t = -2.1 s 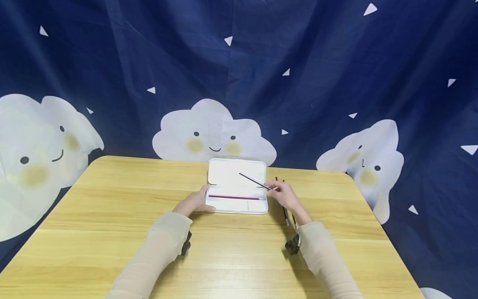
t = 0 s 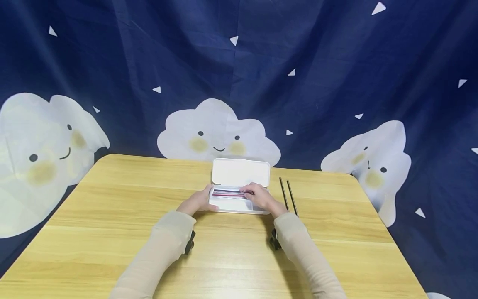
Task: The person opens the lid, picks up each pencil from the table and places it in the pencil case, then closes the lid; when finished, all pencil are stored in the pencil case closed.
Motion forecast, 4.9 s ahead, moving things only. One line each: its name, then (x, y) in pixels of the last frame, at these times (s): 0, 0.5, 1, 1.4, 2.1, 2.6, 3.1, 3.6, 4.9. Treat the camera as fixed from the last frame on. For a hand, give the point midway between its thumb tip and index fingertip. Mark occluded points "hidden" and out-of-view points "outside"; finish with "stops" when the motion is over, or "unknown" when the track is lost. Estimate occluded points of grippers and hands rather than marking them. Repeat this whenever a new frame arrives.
right hand: (240, 193) (241, 194) (240, 197) (238, 196) (243, 196) (247, 193) (260, 192) (274, 191) (291, 198)

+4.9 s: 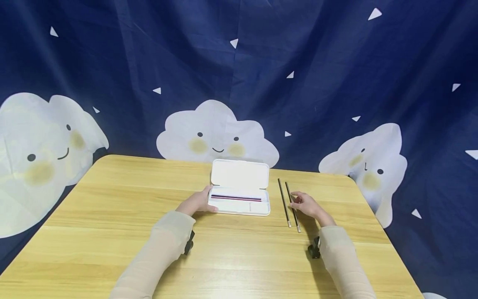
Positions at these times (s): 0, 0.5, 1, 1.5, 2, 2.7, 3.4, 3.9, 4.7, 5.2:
black pencil: (293, 205) (295, 205) (300, 205) (302, 196) (296, 195) (284, 187) (264, 185) (254, 186) (241, 192) (239, 194)
right hand: (289, 199) (291, 200) (299, 199) (300, 195) (293, 192) (282, 188) (264, 185) (253, 187) (240, 193) (237, 195)

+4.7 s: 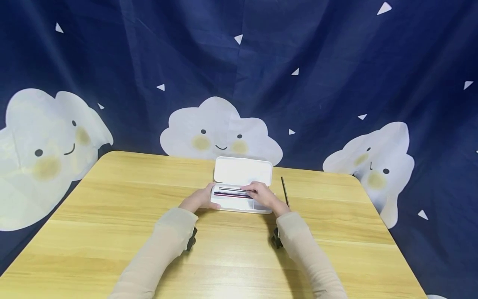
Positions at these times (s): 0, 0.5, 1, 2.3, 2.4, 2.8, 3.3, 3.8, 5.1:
right hand: (242, 191) (240, 193) (239, 191) (237, 193) (237, 192) (239, 192) (246, 190) (251, 194) (280, 192)

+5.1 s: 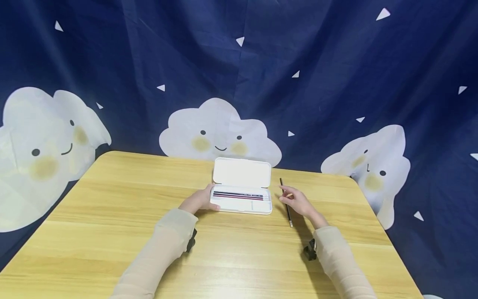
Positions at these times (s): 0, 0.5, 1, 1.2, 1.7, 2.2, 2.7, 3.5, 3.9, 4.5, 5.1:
black pencil: (286, 203) (286, 203) (286, 202) (286, 202) (287, 202) (288, 193) (273, 185) (254, 187) (250, 187) (245, 190) (243, 190)
right hand: (279, 193) (284, 198) (282, 198) (283, 197) (286, 199) (286, 192) (273, 189) (258, 191) (252, 190) (247, 192) (245, 191)

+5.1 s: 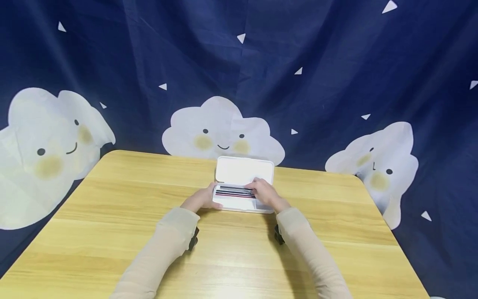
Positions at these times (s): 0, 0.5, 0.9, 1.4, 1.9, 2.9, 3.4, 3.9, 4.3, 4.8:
right hand: (247, 190) (244, 190) (244, 191) (244, 191) (247, 192) (270, 181) (268, 180) (269, 182) (276, 175) (276, 176)

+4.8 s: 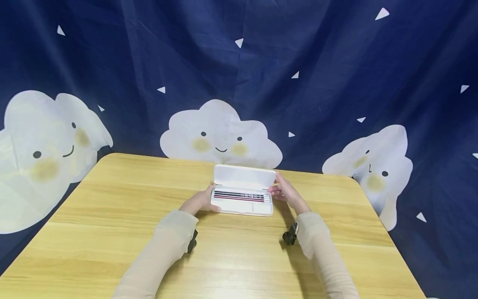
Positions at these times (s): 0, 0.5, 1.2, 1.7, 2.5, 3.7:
white pencil case: (243, 190) (243, 192) (242, 199) stops
left hand: (216, 199) (216, 199) (214, 197) (207, 182) (216, 193) (216, 196)
right hand: (273, 178) (273, 179) (272, 190) (271, 197) (268, 201) (268, 204)

